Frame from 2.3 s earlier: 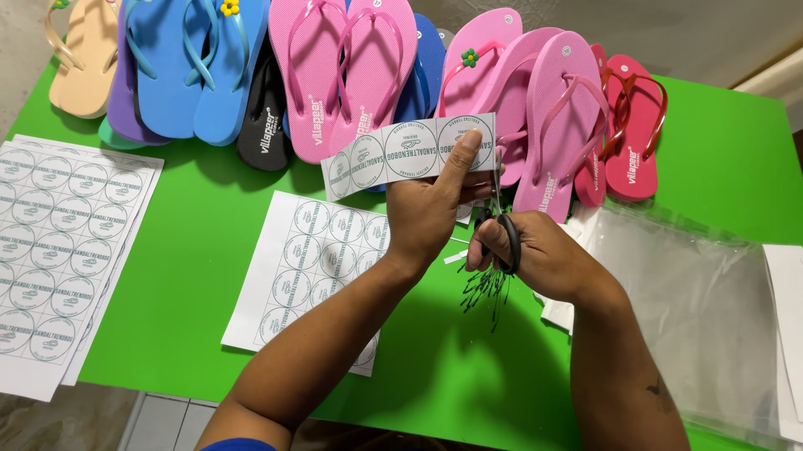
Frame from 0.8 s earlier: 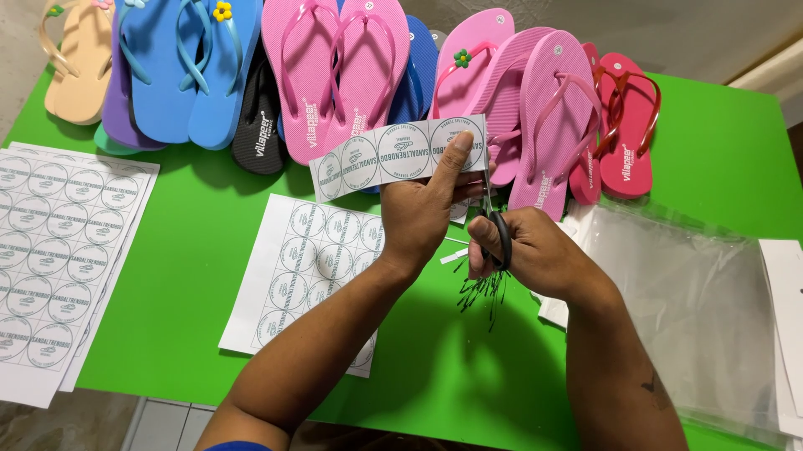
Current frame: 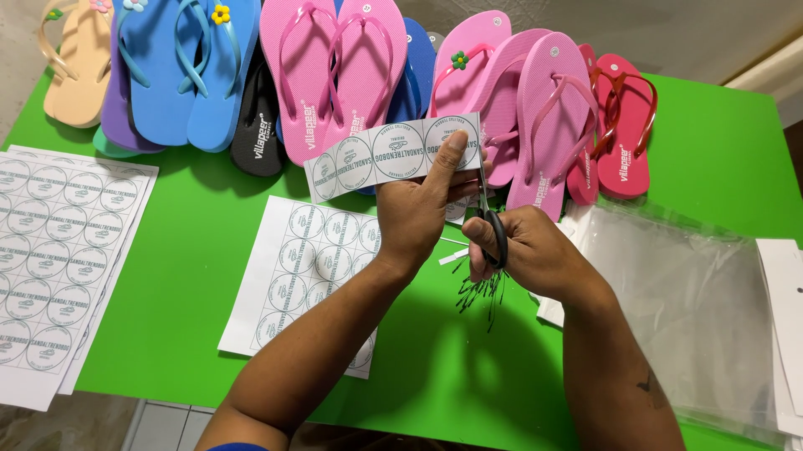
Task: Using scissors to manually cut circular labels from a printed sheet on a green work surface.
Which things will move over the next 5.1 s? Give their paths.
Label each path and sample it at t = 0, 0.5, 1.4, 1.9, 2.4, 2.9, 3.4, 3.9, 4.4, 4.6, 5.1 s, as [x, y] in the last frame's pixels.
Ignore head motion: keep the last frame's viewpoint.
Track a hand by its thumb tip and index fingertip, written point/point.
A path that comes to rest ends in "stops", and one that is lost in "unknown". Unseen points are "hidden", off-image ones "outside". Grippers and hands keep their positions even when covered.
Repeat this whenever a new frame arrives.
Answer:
black-handled scissors: [489, 223] [489, 221] [496, 219] [496, 218] [503, 217] [503, 216] [502, 215] [508, 215] stops
strip of printed circular labels: [394, 153] [394, 152] [400, 153] [400, 152] [410, 157] [408, 157] [407, 156] [415, 158] stops
left hand: [469, 136]/[472, 140] [470, 136]/[473, 140] [480, 141]/[476, 147] [477, 140]/[473, 145] [484, 153]/[476, 155] [481, 149]/[475, 151] [480, 152]/[472, 148] [484, 155]/[477, 151] [484, 155]/[476, 153] [482, 152]/[475, 151] [489, 160]/[482, 156]
right hand: [459, 219]/[471, 270] [458, 219]/[472, 270] [465, 216]/[474, 265] [464, 215]/[472, 265] [473, 213]/[477, 262] [473, 211]/[476, 262] [471, 210]/[474, 261] [480, 209]/[479, 260] stops

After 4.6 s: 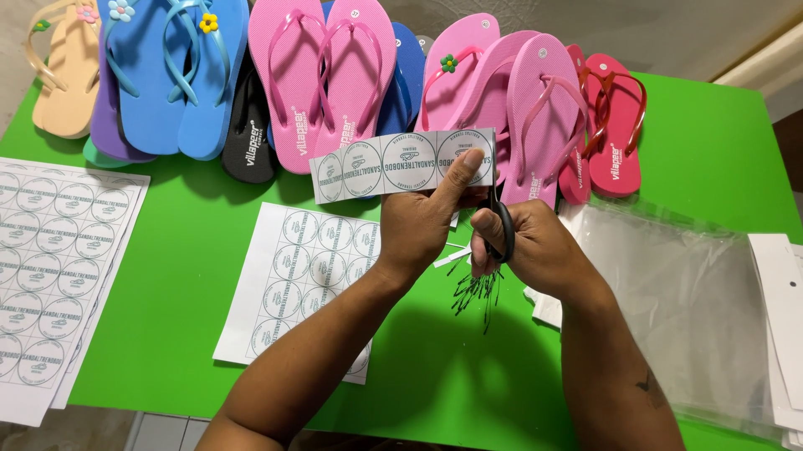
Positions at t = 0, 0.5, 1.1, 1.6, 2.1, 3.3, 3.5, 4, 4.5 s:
black-handled scissors: [499, 217] [503, 213] [503, 212] [526, 197] [586, 186] [542, 237] [545, 236] [474, 271] [463, 281]
strip of printed circular labels: [403, 163] [406, 164] [406, 164] [393, 160] [379, 160] [418, 231] [421, 226] [386, 202] [410, 217]
left hand: [471, 155]/[464, 154] [478, 163]/[471, 158] [483, 163]/[474, 158] [466, 152]/[456, 140] [467, 167]/[454, 157] [447, 237]/[448, 271] [448, 242]/[445, 266] [417, 211]/[422, 219] [445, 231]/[447, 230]
right hand: [467, 212]/[473, 263] [471, 209]/[474, 260] [471, 208]/[478, 259] [523, 181]/[474, 213] [538, 178]/[525, 172] [497, 232]/[524, 220] [501, 229]/[528, 217] [452, 281]/[449, 301] [446, 286]/[447, 315]

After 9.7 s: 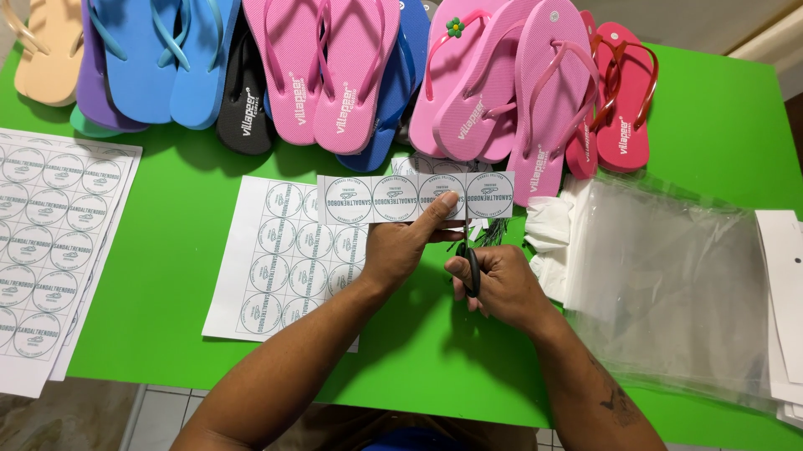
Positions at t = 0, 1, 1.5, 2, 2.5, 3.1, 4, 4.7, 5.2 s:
black-handled scissors: [469, 254] [471, 254] [471, 253] [471, 253] [475, 251] [476, 251] [476, 250] [473, 242] [553, 210]
strip of printed circular labels: [415, 198] [420, 203] [420, 203] [420, 202] [425, 206] [426, 207] [424, 207] [384, 204] [397, 207]
left hand: [450, 211]/[448, 205] [451, 210]/[444, 205] [452, 210]/[443, 204] [452, 209]/[444, 202] [461, 213]/[449, 202] [463, 215]/[450, 202] [459, 214]/[444, 201] [439, 198]/[431, 195] [467, 193]/[455, 242]
right hand: [445, 257]/[457, 294] [448, 257]/[457, 290] [448, 256]/[458, 293] [447, 254]/[459, 293] [453, 254]/[462, 289] [453, 252]/[462, 288] [453, 251]/[463, 289] [454, 246]/[458, 286] [505, 204]/[528, 206]

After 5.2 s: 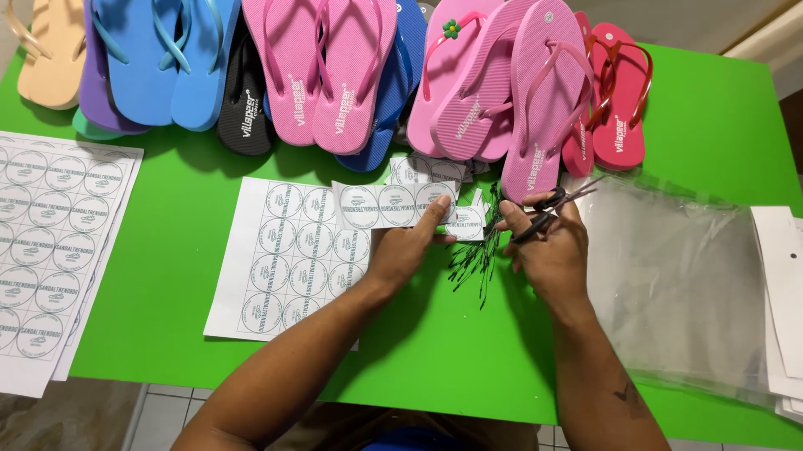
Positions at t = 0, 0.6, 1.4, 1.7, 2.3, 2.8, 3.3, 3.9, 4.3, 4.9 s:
black-handled scissors: [550, 208] [516, 212] [528, 206] [531, 211] [534, 214] [545, 214] [501, 232] [462, 258] [465, 254] [470, 252]
strip of printed circular labels: [395, 205] [404, 208] [375, 190] [375, 190] [430, 194] [445, 187] [416, 172] [427, 177] [435, 185] [442, 189]
left hand: [464, 191]/[453, 241] [467, 205]/[442, 241] [427, 190]/[418, 196] [424, 178]/[421, 189] [448, 193]/[449, 233] [455, 193]/[451, 227] [429, 181]/[432, 192] [438, 190]/[439, 187] [452, 196]/[450, 198] [453, 200]/[456, 208]
right hand: [502, 202]/[525, 204] [484, 225]/[517, 214] [489, 209]/[522, 204] [492, 208]/[519, 202] [493, 210]/[524, 203] [509, 203]/[541, 200] [515, 230]/[460, 242] [447, 263]/[447, 291] [452, 256]/[449, 283] [452, 254]/[453, 284]

